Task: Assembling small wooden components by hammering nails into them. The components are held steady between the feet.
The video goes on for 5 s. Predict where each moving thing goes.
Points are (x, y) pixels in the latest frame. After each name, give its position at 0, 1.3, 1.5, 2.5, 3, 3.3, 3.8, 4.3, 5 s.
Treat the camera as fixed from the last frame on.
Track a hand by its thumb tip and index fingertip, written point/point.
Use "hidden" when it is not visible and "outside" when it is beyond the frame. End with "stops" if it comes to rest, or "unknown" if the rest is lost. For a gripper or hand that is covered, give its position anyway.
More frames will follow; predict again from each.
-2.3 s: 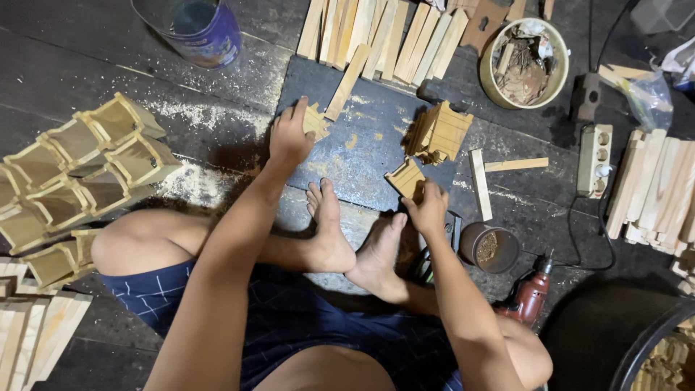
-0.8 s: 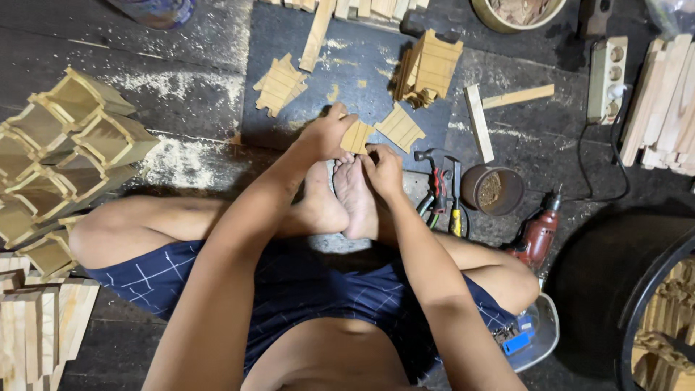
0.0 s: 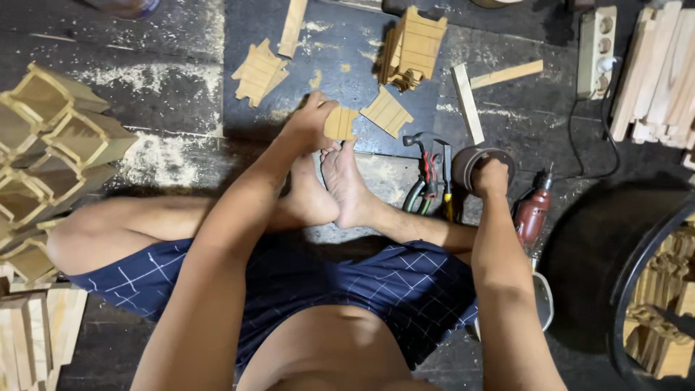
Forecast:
claw hammer with red and black handle: (427, 161) (427, 161) (427, 161) (427, 161) (427, 161) (421, 154) (386, 158) (356, 151) (357, 151)
right hand: (478, 170)/(479, 167) (359, 136)/(362, 131) (351, 135)/(353, 127) (346, 134)/(351, 131) (342, 137)/(354, 127) (416, 165)/(433, 156) (373, 176)/(393, 151) (349, 167)/(359, 158) (352, 168)/(359, 163)

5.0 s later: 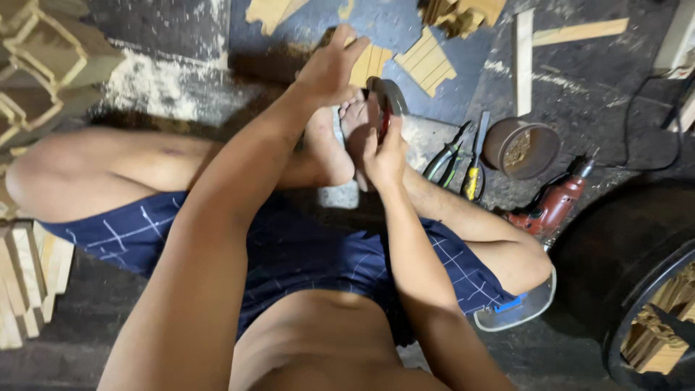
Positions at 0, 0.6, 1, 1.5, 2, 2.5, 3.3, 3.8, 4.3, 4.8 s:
claw hammer with red and black handle: (387, 109) (380, 112) (386, 90) (422, 120) (422, 133) stops
small wooden box assembly: (368, 66) (371, 64) (378, 46) (362, 69) (353, 66) (350, 63) (357, 66) (358, 60) (355, 64) (357, 66)
left hand: (353, 87)/(364, 39) (351, 88)/(364, 44) (346, 66)/(361, 48) (353, 94)/(362, 44) (339, 89)/(349, 27) (332, 84)/(327, 51) (327, 83)/(329, 81) (336, 83)/(330, 80) (338, 81)/(331, 83) (330, 74)/(326, 68)
right hand: (379, 129)/(386, 123) (381, 133)/(389, 129) (378, 129)/(391, 110) (421, 138)/(432, 125) (491, 138)/(486, 136) (498, 133)/(499, 135) (446, 115)/(448, 107) (352, 77)/(358, 71) (349, 85)/(356, 65) (407, 148)/(418, 141)

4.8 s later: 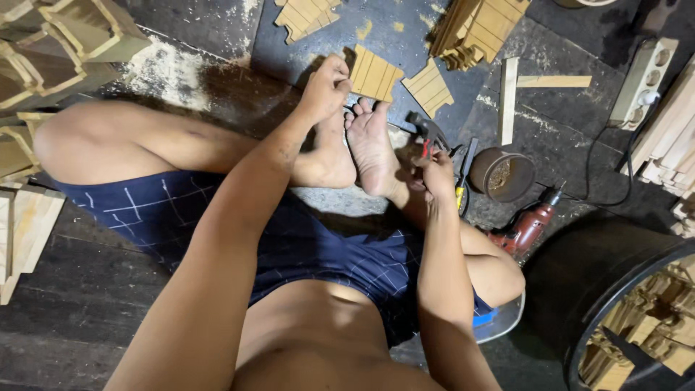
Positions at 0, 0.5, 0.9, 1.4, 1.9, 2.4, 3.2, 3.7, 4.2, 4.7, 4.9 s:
claw hammer with red and black handle: (428, 141) (376, 108) (395, 114) (375, 110) (366, 104) (387, 110) (441, 161) stops
small wooden box assembly: (374, 76) (372, 63) (371, 64) (373, 63) (369, 65) (375, 57) (417, 109) (426, 93) (363, 75) stops
grooved wooden panel: (306, 13) (306, 13) (306, 13) (306, 13) (306, 13) (306, 13) (306, 13) (323, 37) (360, 72) (364, 72) (366, 73)
left hand: (347, 80)/(344, 74) (344, 78)/(342, 73) (345, 78)/(344, 77) (343, 78)/(341, 77) (344, 79)/(341, 78) (346, 78)/(347, 74) (365, 101)/(361, 89) (316, 39)/(315, 34) (345, 93)/(341, 57) (340, 92)/(339, 71) (339, 90)/(338, 78)
right hand: (410, 158)/(420, 153) (364, 126)/(381, 99) (369, 131)/(381, 126) (365, 129)/(374, 122) (360, 130)/(368, 118) (375, 138)/(392, 120) (425, 104)/(420, 105) (397, 118)/(440, 87) (356, 108)/(373, 63) (373, 103)/(387, 87) (377, 103)/(387, 90)

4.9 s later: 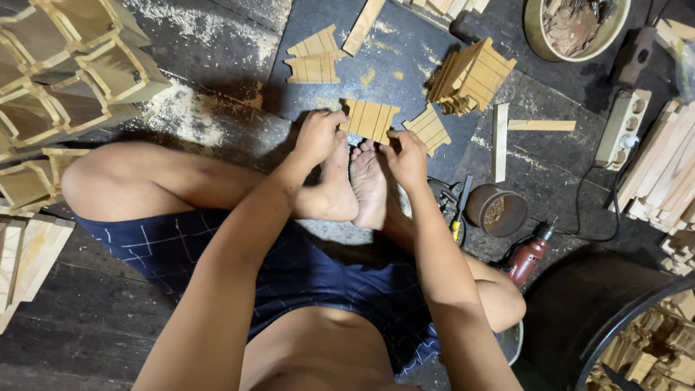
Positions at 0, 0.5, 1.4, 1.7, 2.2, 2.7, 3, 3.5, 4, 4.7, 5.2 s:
claw hammer with red and black handle: (444, 198) (444, 198) (444, 198) (444, 198) (444, 198) (444, 198) (444, 198) (444, 198) (444, 198) (432, 196) (424, 195)
grooved wooden panel: (369, 119) (370, 117) (378, 120) (378, 121) (387, 122) (390, 126) (387, 124) (380, 124) (372, 122) stops
left hand: (344, 134)/(344, 124) (350, 130)/(349, 124) (366, 141)/(381, 105) (364, 140)/(380, 105) stops
right hand: (379, 146)/(388, 135) (385, 143)/(392, 137) (385, 144)/(389, 140) (426, 158)/(433, 152) (486, 214)/(490, 209) (490, 205)/(489, 202) (495, 205)/(495, 204) (502, 194)/(503, 193) (387, 141)/(384, 141) (378, 142)/(386, 139) (416, 206)/(441, 206)

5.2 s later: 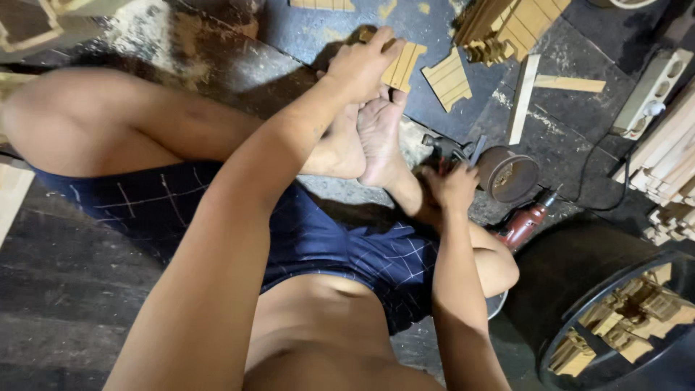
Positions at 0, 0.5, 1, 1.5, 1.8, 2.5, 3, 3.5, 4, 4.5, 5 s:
claw hammer with red and black handle: (440, 155) (433, 118) (427, 106) (420, 113) (406, 114) (443, 141) (449, 180) (449, 180) (449, 180) (449, 180) hidden
small wooden box assembly: (401, 65) (402, 64) (403, 64) (401, 60) (405, 62) (395, 57) (466, 133) (451, 105) (393, 54) (407, 61) (386, 50)
left hand: (372, 87)/(400, 43) (369, 80)/(402, 38) (368, 85)/(399, 38) (369, 80)/(397, 41) (368, 79)/(399, 40) (371, 77)/(400, 36) (427, 145)/(466, 71) (419, 126)/(446, 59) (387, 68)/(398, 40) (389, 69)/(386, 33) (363, 69)/(357, 66)
right hand: (426, 166)/(451, 167) (417, 144)/(433, 125) (409, 136)/(417, 116) (404, 142)/(411, 116) (404, 145)/(408, 122) (426, 158)/(447, 135) (502, 180)/(502, 173) (494, 169)/(492, 168) (400, 118)/(404, 114) (485, 131)/(484, 146) (387, 67)/(389, 66)

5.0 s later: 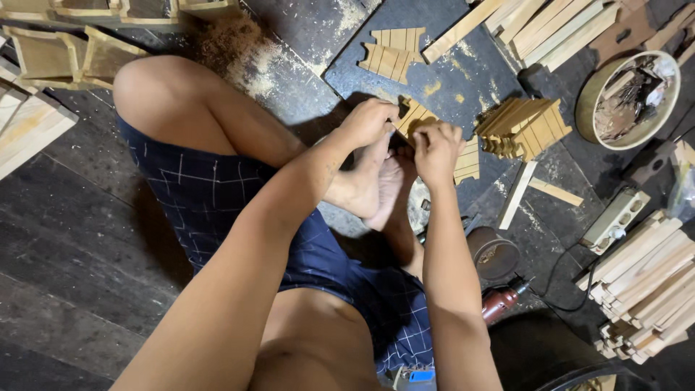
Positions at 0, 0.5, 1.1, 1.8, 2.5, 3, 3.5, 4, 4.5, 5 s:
claw hammer with red and black handle: hidden hidden (440, 188) (444, 166) (421, 149) (422, 157) (430, 152) (444, 201) (437, 218) hidden
small wooden box assembly: (417, 122) (416, 119) (425, 125) (423, 129) (424, 123) (422, 127) (423, 118) (422, 131) (453, 140) (415, 124)
left hand: (394, 130)/(390, 126) (393, 128)/(390, 126) (402, 133)/(397, 120) (401, 125)/(401, 120) (402, 125)/(403, 115) (399, 125)/(400, 118) (396, 126)/(397, 120) (400, 135)/(402, 107) (427, 168)/(450, 108) (397, 140)/(428, 102)
right hand: (414, 135)/(417, 135) (408, 131)/(411, 133) (429, 187)/(451, 189) (424, 182)/(447, 158) (414, 168)/(426, 140) (408, 173)/(425, 149) (413, 173)/(422, 156) (428, 208)/(451, 187) (424, 181)/(484, 155) (401, 145)/(435, 111)

